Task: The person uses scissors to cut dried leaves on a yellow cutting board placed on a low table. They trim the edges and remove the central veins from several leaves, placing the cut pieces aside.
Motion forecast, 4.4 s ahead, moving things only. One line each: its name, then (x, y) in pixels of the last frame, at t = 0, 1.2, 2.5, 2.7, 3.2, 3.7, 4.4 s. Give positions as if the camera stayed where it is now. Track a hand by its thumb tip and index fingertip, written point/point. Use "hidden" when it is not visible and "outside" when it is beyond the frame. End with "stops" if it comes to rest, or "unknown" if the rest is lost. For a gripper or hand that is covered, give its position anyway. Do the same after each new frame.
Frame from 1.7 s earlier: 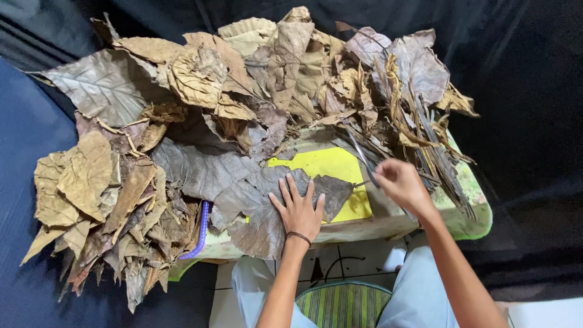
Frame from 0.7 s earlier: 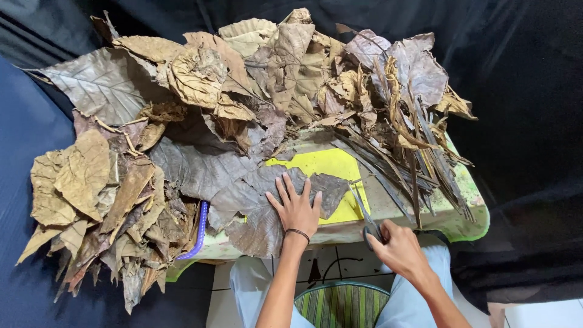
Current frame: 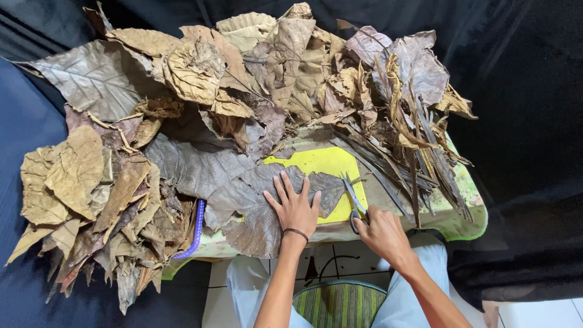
black-handled scissors: (355, 200) (353, 186) (353, 187) (353, 187) (353, 187) (353, 187) (358, 186)
short leaf stalk piece: (356, 179) hidden hidden (329, 131) hidden hidden hidden
left hand: (320, 193)/(306, 180) (320, 194)/(306, 180) (319, 191)/(306, 179) (319, 191)/(306, 178) (320, 193)/(307, 177) (320, 192)/(308, 179) (319, 205)/(313, 188)
right hand: (358, 219)/(370, 227) (358, 205)/(367, 207) (331, 135)/(335, 131) (332, 148)/(334, 146) (420, 129)/(423, 131) (397, 163)/(395, 158) (365, 207)/(375, 204)

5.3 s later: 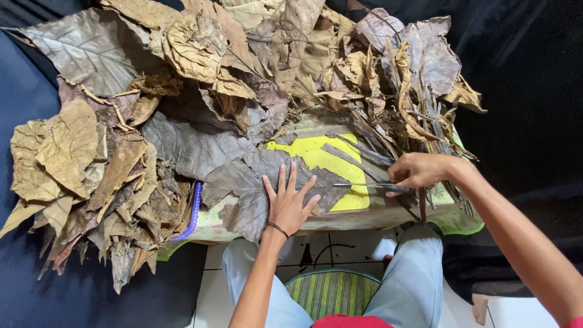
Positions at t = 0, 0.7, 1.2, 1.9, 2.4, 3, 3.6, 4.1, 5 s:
black-handled scissors: (375, 185) (363, 183) (354, 184) (352, 189) (351, 187) (350, 187) (345, 184) (341, 187) (332, 193)
left hand: (320, 196)/(314, 179) (318, 197)/(313, 179) (318, 196)/(313, 178) (296, 205)/(272, 180) (297, 204)/(274, 177) unknown
right hand: (392, 194)/(398, 192) (380, 190)/(382, 189) (367, 193)/(372, 189) (369, 197)/(372, 193) (367, 194)/(367, 191) (359, 195)/(361, 191) (356, 189)/(363, 186) (353, 191)/(361, 188) (352, 193)/(354, 193)

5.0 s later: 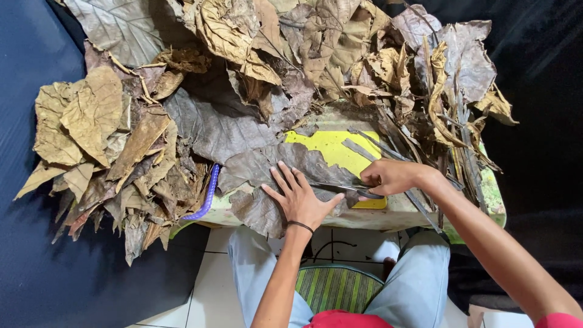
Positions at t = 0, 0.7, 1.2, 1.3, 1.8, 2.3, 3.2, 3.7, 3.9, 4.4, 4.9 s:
black-handled scissors: (349, 189) (344, 190) (338, 188) (338, 188) (341, 189) (354, 190) (347, 186) (343, 184) (340, 184) (336, 184) (333, 182)
grey-brown dried leaf: (285, 185) (286, 185) (286, 185) (286, 184) (289, 185) (310, 184) stops
left hand: (345, 196)/(295, 170) (340, 201)/(294, 171) (338, 202)/(296, 170) (338, 202)/(295, 171) (340, 203)/(303, 166) (341, 205)/(308, 169) (337, 211)/(305, 162) (323, 204)/(289, 171) (324, 205)/(290, 171) (323, 206)/(291, 170) (316, 199)/(284, 167)
right hand: (371, 192)/(372, 191) (365, 195)/(373, 188) (360, 191)/(369, 185) (359, 195)/(368, 186) (361, 191)/(370, 184) (373, 200)/(384, 191) (359, 183)/(365, 183) (359, 190)/(368, 185) (355, 186)/(363, 183) (353, 190)/(360, 188) (348, 188)/(356, 184)

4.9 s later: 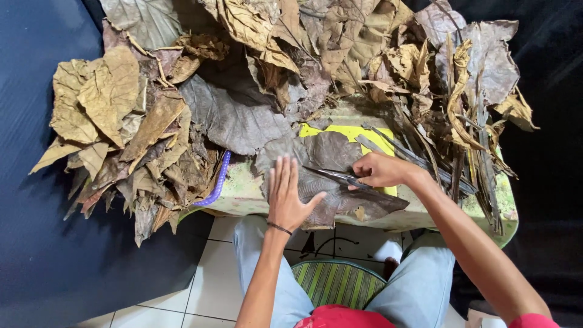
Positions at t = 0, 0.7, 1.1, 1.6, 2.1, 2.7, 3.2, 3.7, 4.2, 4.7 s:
black-handled scissors: (343, 178) (341, 179) (334, 178) (332, 176) (326, 177) (316, 173) (309, 170) (306, 170) (306, 169) (365, 183)
grey-brown dried leaf: (323, 180) (330, 185) (329, 187) (329, 189) (328, 193) (330, 197) (330, 199) (332, 201) stops
left hand: (326, 194)/(295, 159) (328, 198)/(296, 168) (327, 198)/(296, 171) (327, 198)/(297, 171) (327, 198)/(297, 172) (326, 198)/(297, 172) (325, 199)/(297, 173) (325, 200)/(297, 173) (325, 199)/(298, 172) (324, 192)/(301, 167)
right hand: (358, 185)/(367, 181) (356, 185)/(365, 182) (345, 187)/(358, 183) (347, 183)/(357, 179) (345, 183)/(354, 178) (331, 183)/(342, 174) (324, 184)/(336, 174) (317, 184)/(329, 175) (314, 180)/(327, 173) (383, 197)/(395, 194)

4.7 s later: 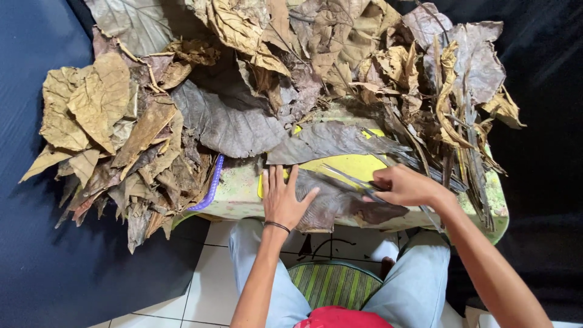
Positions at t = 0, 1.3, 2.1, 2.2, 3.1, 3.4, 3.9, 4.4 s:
black-handled scissors: (359, 183) (440, 200) (429, 196) (429, 197) (413, 195) (412, 194) (403, 191) (402, 192)
grey-brown dried leaf: (330, 199) (313, 182) (304, 186) stops
left hand: (318, 193)/(295, 169) (292, 166)/(272, 153) (362, 195)/(362, 169) (361, 196)/(362, 171) (360, 196)/(361, 172) (360, 196)/(361, 173) (359, 196)/(361, 172) (360, 196)/(349, 165)
right hand: (377, 196)/(389, 193) (441, 212)/(461, 211) (432, 210)/(444, 210) (431, 212)/(449, 210) (422, 208)/(441, 206) (423, 206)/(439, 204) (416, 206)/(429, 204) (413, 206)/(429, 204)

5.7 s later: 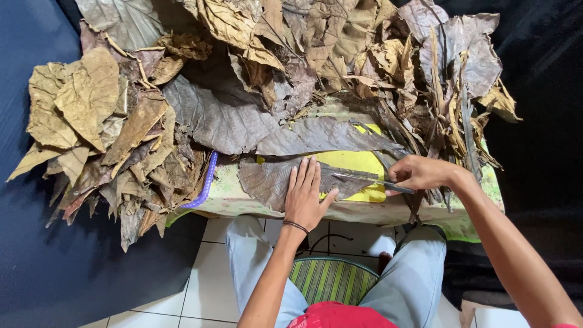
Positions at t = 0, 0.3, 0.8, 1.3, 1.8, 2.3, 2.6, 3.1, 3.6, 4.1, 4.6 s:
black-handled scissors: (377, 181) (375, 181) (385, 184) (377, 182) (364, 179) (364, 180) (361, 176) (361, 176) (363, 179) (394, 187) (381, 187)
grey-brown dried leaf: (299, 182) (298, 182) (299, 183) (300, 183) (299, 182) (299, 183) (299, 182) (298, 182) (308, 181) (314, 182) (315, 182)
left hand: (338, 191)/(319, 164) (338, 191)/(319, 164) (338, 192)/(319, 164) (338, 191)/(319, 164) (338, 191)/(319, 164) (337, 193)/(318, 165) (338, 194)/(317, 163) (337, 195)/(315, 158) (323, 190)/(298, 167) (331, 193)/(307, 164) (332, 195)/(309, 167)
right hand: (388, 193)/(401, 188) (387, 193)/(401, 189) (397, 194)/(413, 191) (390, 189)/(406, 191) (376, 189)/(390, 187) (375, 190)/(390, 187) (371, 185)/(385, 183) (368, 186)/(382, 183) (375, 187)/(386, 185) (403, 199)/(418, 199) (388, 197)/(408, 196)

